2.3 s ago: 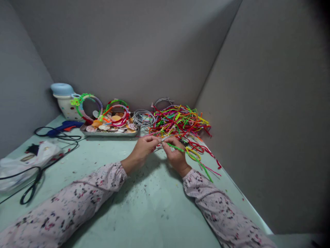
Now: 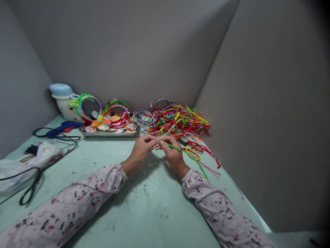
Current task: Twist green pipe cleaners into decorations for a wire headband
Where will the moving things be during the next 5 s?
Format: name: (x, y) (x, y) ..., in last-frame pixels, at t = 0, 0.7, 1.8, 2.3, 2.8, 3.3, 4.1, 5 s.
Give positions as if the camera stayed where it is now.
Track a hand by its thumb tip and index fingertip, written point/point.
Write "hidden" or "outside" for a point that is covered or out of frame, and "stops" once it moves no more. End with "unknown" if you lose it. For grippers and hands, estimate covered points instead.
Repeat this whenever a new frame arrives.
green pipe cleaner: (188, 152) (189, 150) (190, 150) (189, 150) (192, 148) (193, 166) (181, 186) (182, 112)

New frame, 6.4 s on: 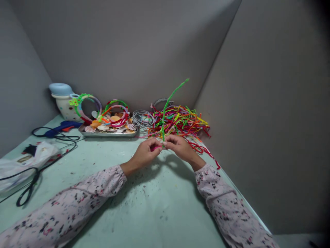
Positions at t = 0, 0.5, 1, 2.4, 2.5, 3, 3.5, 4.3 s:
green pipe cleaner: (168, 101) (161, 103) (161, 106) (154, 100) stops
wire headband with pink wrapping: (162, 145) (162, 145) (162, 144) (159, 143) (158, 140) (156, 136) stops
left hand: (162, 147)/(162, 150) (162, 149)/(162, 151) (161, 149)/(162, 151) (158, 143)/(157, 144) (158, 139)/(157, 140) (156, 136)/(156, 134) stops
right hand: (163, 143)/(166, 146) (163, 143)/(166, 147) (162, 144)/(166, 147) (161, 138)/(160, 142) (162, 135)/(160, 136) (162, 134)/(160, 133) (163, 135)/(161, 132) (161, 137)/(158, 134)

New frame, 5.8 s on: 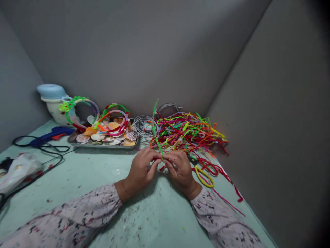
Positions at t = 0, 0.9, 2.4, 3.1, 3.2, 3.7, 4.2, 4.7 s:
green pipe cleaner: (154, 124) (154, 134) (156, 134) (155, 136) (155, 135) (160, 131) (166, 163) (174, 181)
wire headband with pink wrapping: (161, 158) (161, 158) (162, 157) (163, 154) (163, 154) (162, 157) (157, 148) (158, 148)
left hand: (159, 160)/(162, 159) (159, 160)/(161, 160) (160, 161)/(162, 160) (158, 157)/(163, 153) (157, 156)/(162, 153) (159, 157)/(164, 155) (153, 150)/(157, 148) (155, 150)/(158, 149)
right hand: (165, 161)/(163, 157) (167, 160)/(163, 157) (166, 161)/(163, 158) (171, 159)/(171, 154) (172, 160)/(171, 156) (161, 167)/(160, 156) (167, 163)/(163, 157) (174, 165)/(167, 163)

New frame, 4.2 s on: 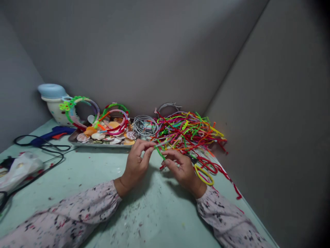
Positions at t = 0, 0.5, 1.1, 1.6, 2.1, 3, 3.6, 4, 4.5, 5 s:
green pipe cleaner: (165, 160) (173, 178) (169, 178) (168, 191) (170, 203) (205, 169) (204, 175) (196, 131) (196, 127) (190, 126)
wire headband with pink wrapping: (156, 146) (157, 146) (161, 150) (162, 152) (162, 152) (161, 155) stops
left hand: (152, 147)/(155, 146) (154, 148)/(157, 147) (160, 153)/(163, 151) (160, 153)/(163, 154) (160, 154)/(163, 155) (159, 156)/(162, 156) (160, 157)/(161, 159) stops
right hand: (165, 160)/(162, 154) (172, 162)/(166, 160) (168, 156)/(164, 154) (167, 156)/(164, 153) (166, 157)/(164, 155) (163, 157)/(164, 157) (163, 156)/(164, 158) (164, 156)/(166, 159) stops

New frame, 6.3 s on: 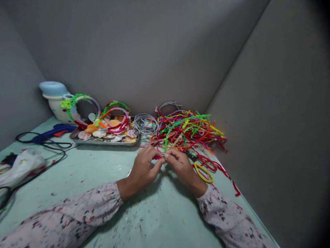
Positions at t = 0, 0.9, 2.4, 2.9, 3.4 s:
green pipe cleaner: (180, 122) (180, 117) (175, 126) (173, 128) (174, 131)
right hand: (165, 154)/(166, 161) (167, 158)/(163, 155) stops

